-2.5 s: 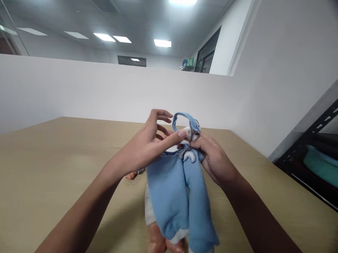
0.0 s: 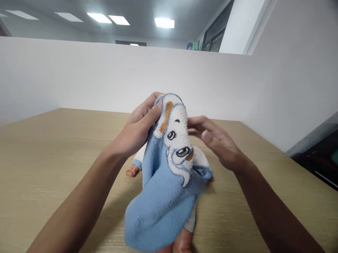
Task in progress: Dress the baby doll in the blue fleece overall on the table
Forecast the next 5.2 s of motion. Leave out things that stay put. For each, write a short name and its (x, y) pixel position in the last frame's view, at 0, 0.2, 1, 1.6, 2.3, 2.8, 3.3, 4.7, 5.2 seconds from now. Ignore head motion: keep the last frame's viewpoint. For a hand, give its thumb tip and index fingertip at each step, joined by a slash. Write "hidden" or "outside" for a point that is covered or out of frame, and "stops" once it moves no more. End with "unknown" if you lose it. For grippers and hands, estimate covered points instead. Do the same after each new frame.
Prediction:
blue fleece overall: (166, 176) (168, 172) (183, 165) (185, 169) (195, 170) (192, 202) (174, 244) (165, 242) (170, 213)
left hand: (169, 101)/(168, 112) (167, 99)/(166, 107) (166, 148)/(166, 147) (152, 165)/(160, 156) (167, 152)/(163, 157) (176, 226)/(189, 192) (166, 252)/(164, 218) (152, 248)/(148, 217) (153, 225)/(156, 198)
right hand: (198, 134)/(184, 127) (180, 165)/(173, 153) (205, 141)/(191, 129) (196, 178)/(179, 154) unknown

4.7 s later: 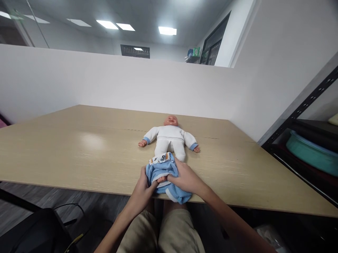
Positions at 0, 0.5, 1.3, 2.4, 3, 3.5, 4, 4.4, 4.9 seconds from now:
blue fleece overall: (165, 174) (169, 161) (182, 165) (184, 160) (182, 156) (184, 174) (186, 179) (182, 169) (180, 161)
left hand: (158, 176)/(155, 166) (159, 163)/(160, 156) (180, 156)/(178, 152) (174, 162)/(187, 161) (182, 156)/(193, 155) (187, 166)/(188, 164) (184, 179)/(187, 163) (180, 168)/(182, 156) (175, 168)/(176, 154)
right hand: (168, 175)/(165, 161) (174, 167)/(170, 149) (189, 151)/(186, 149) (193, 150)/(187, 155) (196, 156)/(192, 156) (186, 178)/(191, 175) (197, 184)/(200, 181) (188, 175)/(192, 165) (192, 167)/(190, 158)

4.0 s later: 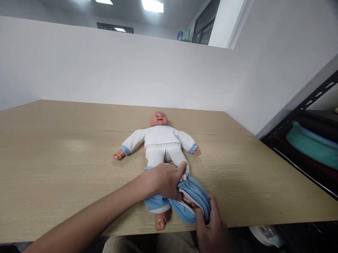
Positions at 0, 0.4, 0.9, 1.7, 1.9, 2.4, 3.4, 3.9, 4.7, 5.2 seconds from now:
blue fleece overall: (184, 197) (179, 187) (175, 177) (163, 171) (159, 163) (158, 163) (158, 163) (156, 162) (157, 158) (156, 155)
baby doll: (162, 146) (162, 146) (162, 146) (162, 146) (162, 146) (162, 146) (162, 146) (162, 146) (162, 146) (160, 135)
left hand: (182, 200)/(184, 174) (176, 190)/(178, 169) (169, 191)/(169, 168) (148, 148)/(149, 150) (151, 134)/(149, 140) (143, 140)/(149, 140) (140, 143)/(143, 144) (140, 142)/(140, 143) (138, 133)/(139, 133) (138, 134)/(139, 135)
right hand: (198, 203)/(201, 194) (187, 194)/(190, 177) (191, 183)/(188, 168) (177, 150)/(177, 153) (173, 137)/(173, 138) (176, 139)/(170, 139) (176, 143)/(173, 144) (175, 141)/(173, 141) (151, 118)/(153, 117) (132, 135)/(129, 133)

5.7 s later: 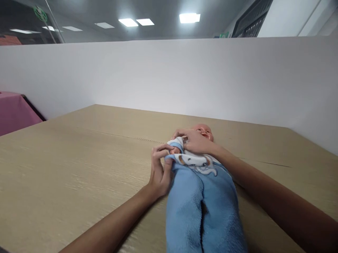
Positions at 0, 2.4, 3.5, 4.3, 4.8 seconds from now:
left hand: (169, 159)/(171, 154) (183, 139)/(180, 144) unknown
right hand: (182, 146)/(173, 142) (195, 147)/(193, 145) (197, 150)/(205, 148) (252, 188)/(254, 171) (231, 161)/(235, 150)

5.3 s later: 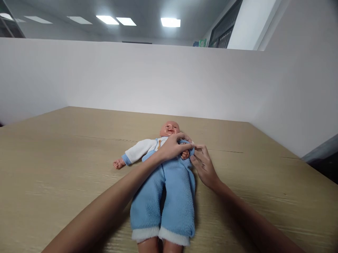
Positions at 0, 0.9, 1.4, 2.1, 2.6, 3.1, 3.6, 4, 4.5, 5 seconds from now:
left hand: (196, 145)/(192, 145) (185, 138)/(180, 141) (180, 135)/(177, 135) (182, 142)/(182, 140) (182, 140)/(181, 139) (167, 139)/(165, 139) (148, 152)/(146, 159) (147, 151)/(147, 156) (147, 151)/(146, 156) (149, 153)/(148, 161)

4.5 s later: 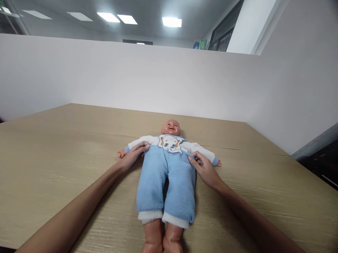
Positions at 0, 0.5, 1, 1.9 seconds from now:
left hand: (150, 146)/(148, 150) (152, 148)/(150, 155) (152, 147)/(147, 151) (191, 147)/(192, 138)
right hand: (190, 157)/(191, 161) (191, 163)/(191, 164) (205, 164)/(202, 155) (201, 168)/(202, 152)

